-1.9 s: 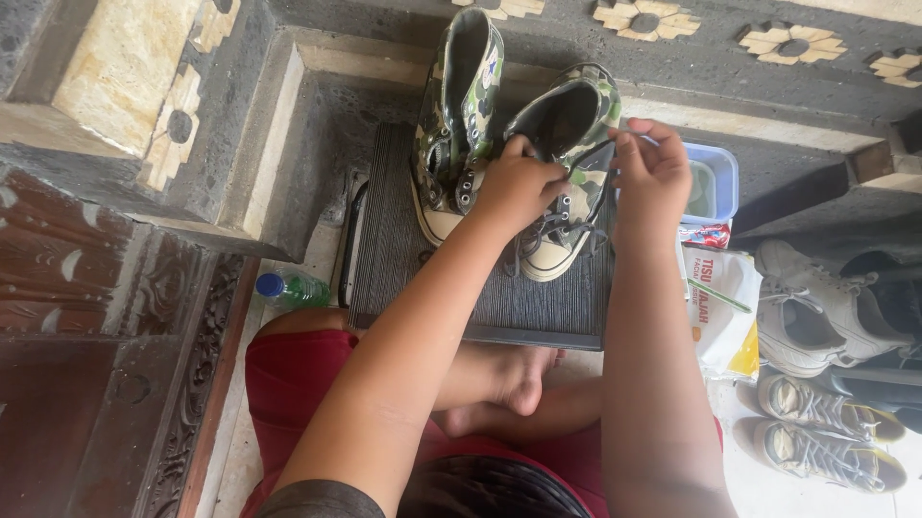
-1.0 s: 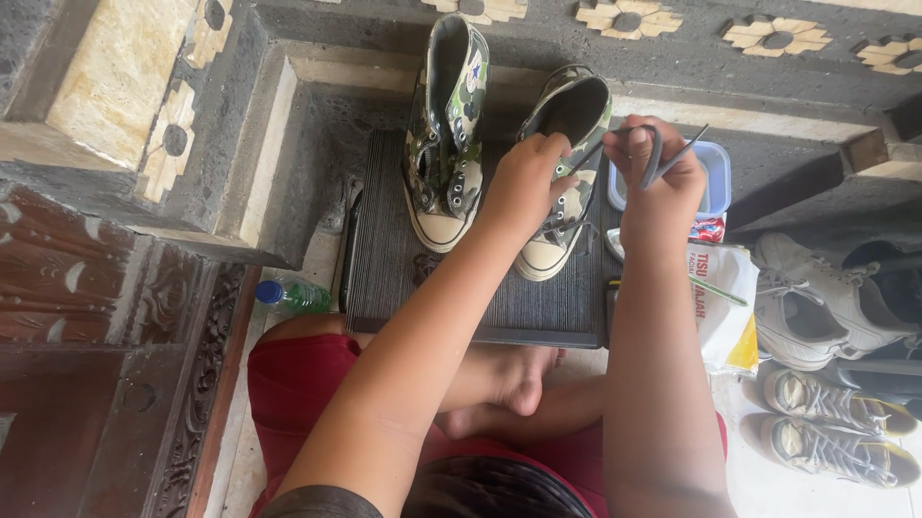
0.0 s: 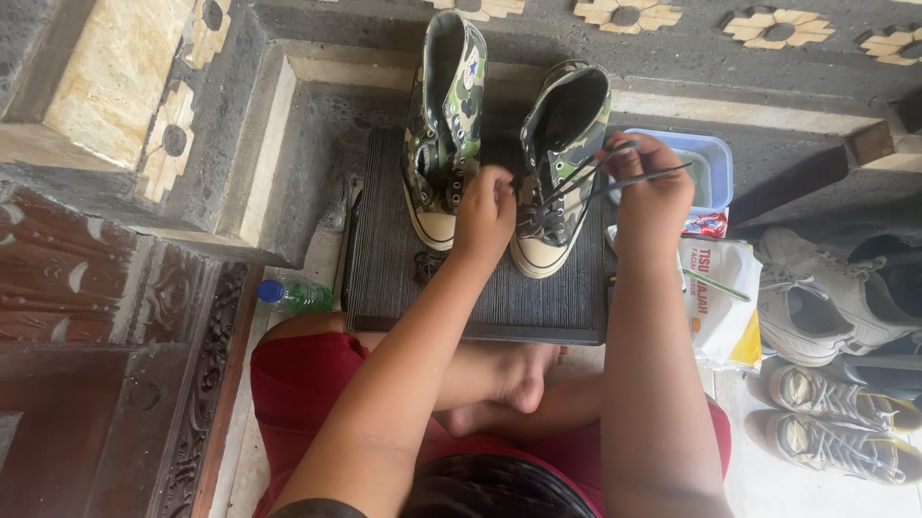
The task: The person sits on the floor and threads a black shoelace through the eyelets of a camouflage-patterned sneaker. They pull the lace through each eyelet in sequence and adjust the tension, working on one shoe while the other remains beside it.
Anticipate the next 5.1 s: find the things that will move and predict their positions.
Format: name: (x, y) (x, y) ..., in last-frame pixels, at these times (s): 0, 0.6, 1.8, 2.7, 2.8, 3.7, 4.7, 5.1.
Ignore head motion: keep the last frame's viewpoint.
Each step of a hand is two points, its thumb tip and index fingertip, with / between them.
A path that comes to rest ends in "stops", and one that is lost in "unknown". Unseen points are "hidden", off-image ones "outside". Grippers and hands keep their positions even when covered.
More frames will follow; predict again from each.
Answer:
black shoelace: (583, 176) (572, 196) (540, 198) (531, 217) (533, 216) (538, 220) (545, 213) (549, 197)
left hand: (504, 190)/(509, 180) (510, 243)/(501, 237) (418, 102)/(425, 97) (529, 236)/(511, 200) (527, 239)/(512, 203) (511, 231)/(506, 234) (534, 178)/(529, 181) (549, 179)/(548, 173)
right hand: (624, 142)/(617, 137) (608, 161)/(603, 156) (604, 170)/(595, 168) (549, 202)/(548, 196) (565, 183)/(561, 178) (556, 204)/(554, 202) (607, 182)/(609, 176) (564, 203)/(572, 203)

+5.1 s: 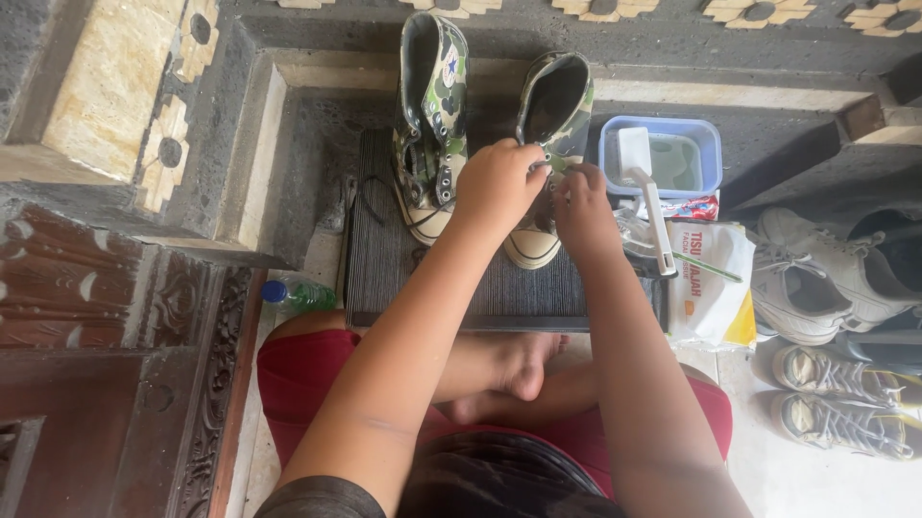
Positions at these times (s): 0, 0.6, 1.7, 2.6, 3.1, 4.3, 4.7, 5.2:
black shoelace: (542, 187) (525, 194) (544, 199) (548, 196) (541, 181) (510, 157) (504, 115) (563, 167)
left hand: (540, 168)/(539, 162) (500, 164)/(497, 167) (527, 184)/(538, 179) (532, 177)/(526, 185) (528, 151)/(521, 163) (541, 144)/(543, 146) (545, 105)/(547, 77) (549, 166)/(555, 160)
right hand: (559, 193)/(567, 192) (569, 201)/(578, 191) (557, 192)/(558, 189) (544, 194)/(546, 180) (529, 186)/(540, 159) (530, 142)/(541, 117) (553, 165)/(542, 157) (590, 122)/(571, 108)

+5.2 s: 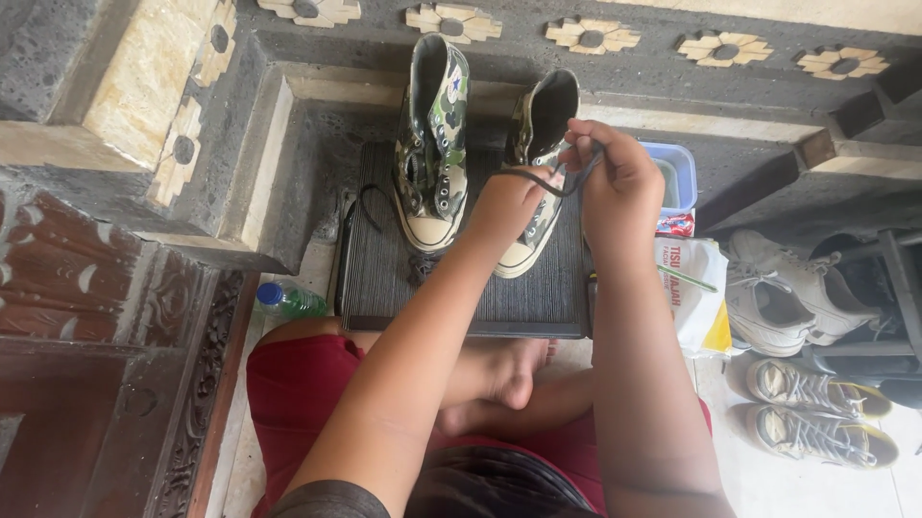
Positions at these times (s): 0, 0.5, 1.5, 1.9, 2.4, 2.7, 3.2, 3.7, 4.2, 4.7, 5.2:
camouflage high-top sneaker: (536, 170) (544, 167) (548, 175) (548, 175) (551, 174) (552, 175) (554, 175) (544, 183) (546, 182) stops
black shoelace: (565, 181) (547, 192) (516, 229) (506, 197) (471, 143) (486, 186) (506, 244) (523, 223) (524, 218) stops
left hand: (550, 182)/(555, 177) (546, 200)/(578, 179) (510, 224)/(496, 211) (475, 183)/(472, 183) outside unknown
right hand: (592, 140)/(576, 127) (560, 225)/(557, 187) (523, 239)/(537, 226) (528, 240)/(541, 224) (531, 235)/(538, 219) (530, 237)/(544, 217) (532, 239)/(543, 223) (528, 242)/(534, 219) (534, 220)/(542, 202) stops

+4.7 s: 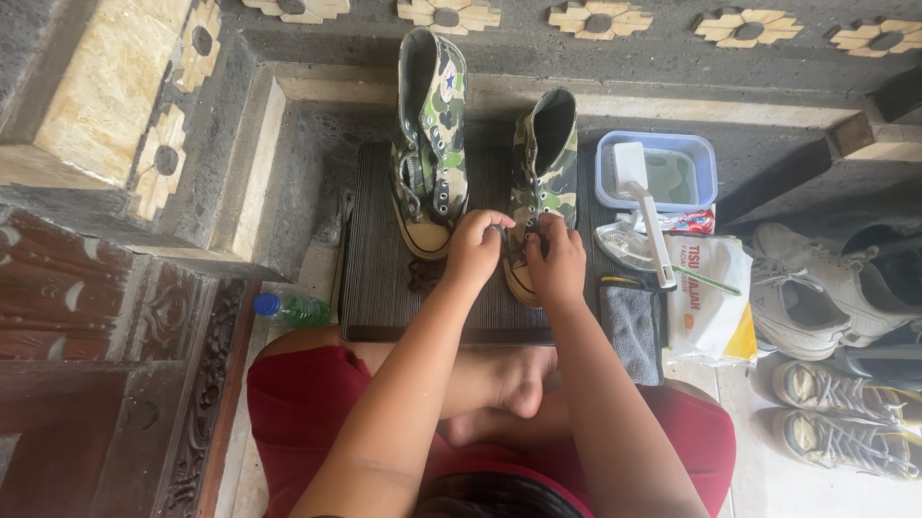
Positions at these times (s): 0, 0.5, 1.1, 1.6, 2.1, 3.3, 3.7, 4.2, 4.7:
left hand: (493, 229)/(511, 223) (513, 229)/(508, 225) (525, 231)/(523, 224) (515, 228)/(516, 224) (523, 233)/(520, 228) (514, 233)/(515, 229) (513, 225)/(510, 222) (518, 227)/(515, 226) (517, 234)/(519, 229)

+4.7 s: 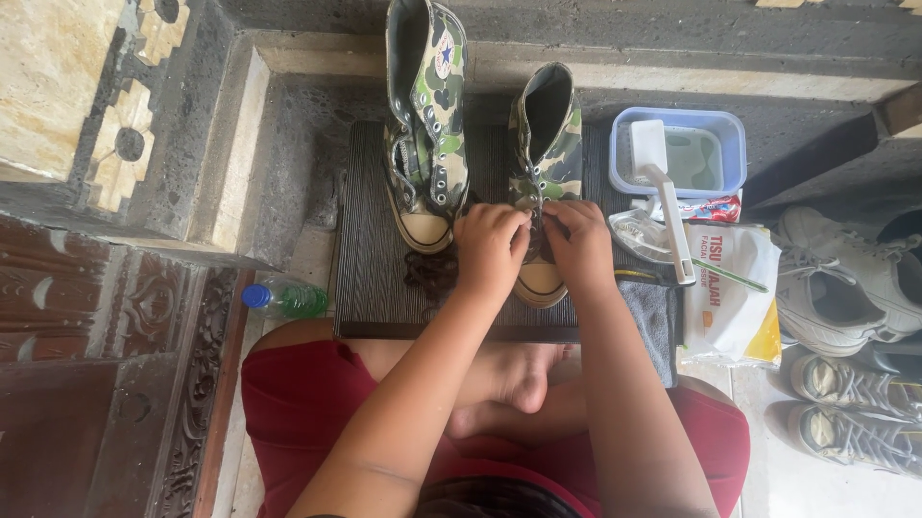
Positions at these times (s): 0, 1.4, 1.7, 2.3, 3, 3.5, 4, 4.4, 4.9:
camouflage high-top sneaker: (545, 181) (543, 180) (538, 178) (532, 183) (523, 192) (516, 195) (515, 193) (520, 199) (528, 196)
black shoelace: (536, 227) (538, 230) (544, 223) (542, 193) (534, 204) (542, 141) (546, 228) (558, 209) (558, 200)
left hand: (523, 224)/(524, 219) (531, 222)/(522, 207) (533, 219)/(539, 198) (537, 189)/(535, 184) (527, 199)/(527, 192) (532, 152)/(525, 166) (578, 169)/(584, 159) (520, 207)/(516, 166) (528, 184)/(530, 179)
right hand: (547, 217)/(545, 209) (560, 208)/(557, 201) (557, 207)/(552, 202) (530, 203)/(531, 203) (553, 182)/(553, 186) (496, 233)/(501, 211) (511, 219)/(515, 201) (553, 184)/(549, 179) (551, 191)/(546, 183)

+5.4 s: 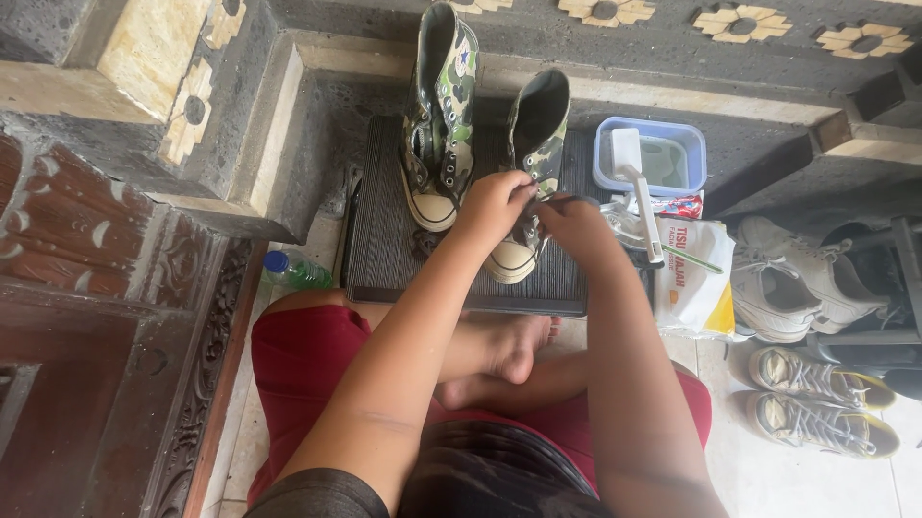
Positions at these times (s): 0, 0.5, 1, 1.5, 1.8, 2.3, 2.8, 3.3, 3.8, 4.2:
black shoelace: (542, 206) (542, 215) (553, 202) (551, 189) (553, 200) (552, 201) (531, 205) (535, 220) (557, 219) (511, 249)
left hand: (528, 195)/(532, 184) (536, 207)/(548, 184) (547, 192)/(556, 187) (556, 174)/(567, 169) (561, 183)/(567, 186) (553, 174)/(558, 176) (505, 161)/(510, 185) (494, 153)/(502, 149) (520, 177)/(539, 176) (564, 150)/(565, 165)
right hand: (536, 212)/(540, 216) (549, 192)/(528, 195) (566, 191)/(577, 144) (550, 202)/(559, 175) (551, 192)/(556, 166) (581, 175)/(568, 192) (573, 162)/(569, 180) (588, 183)/(574, 195) (598, 199)/(581, 197) (549, 223)/(541, 201)

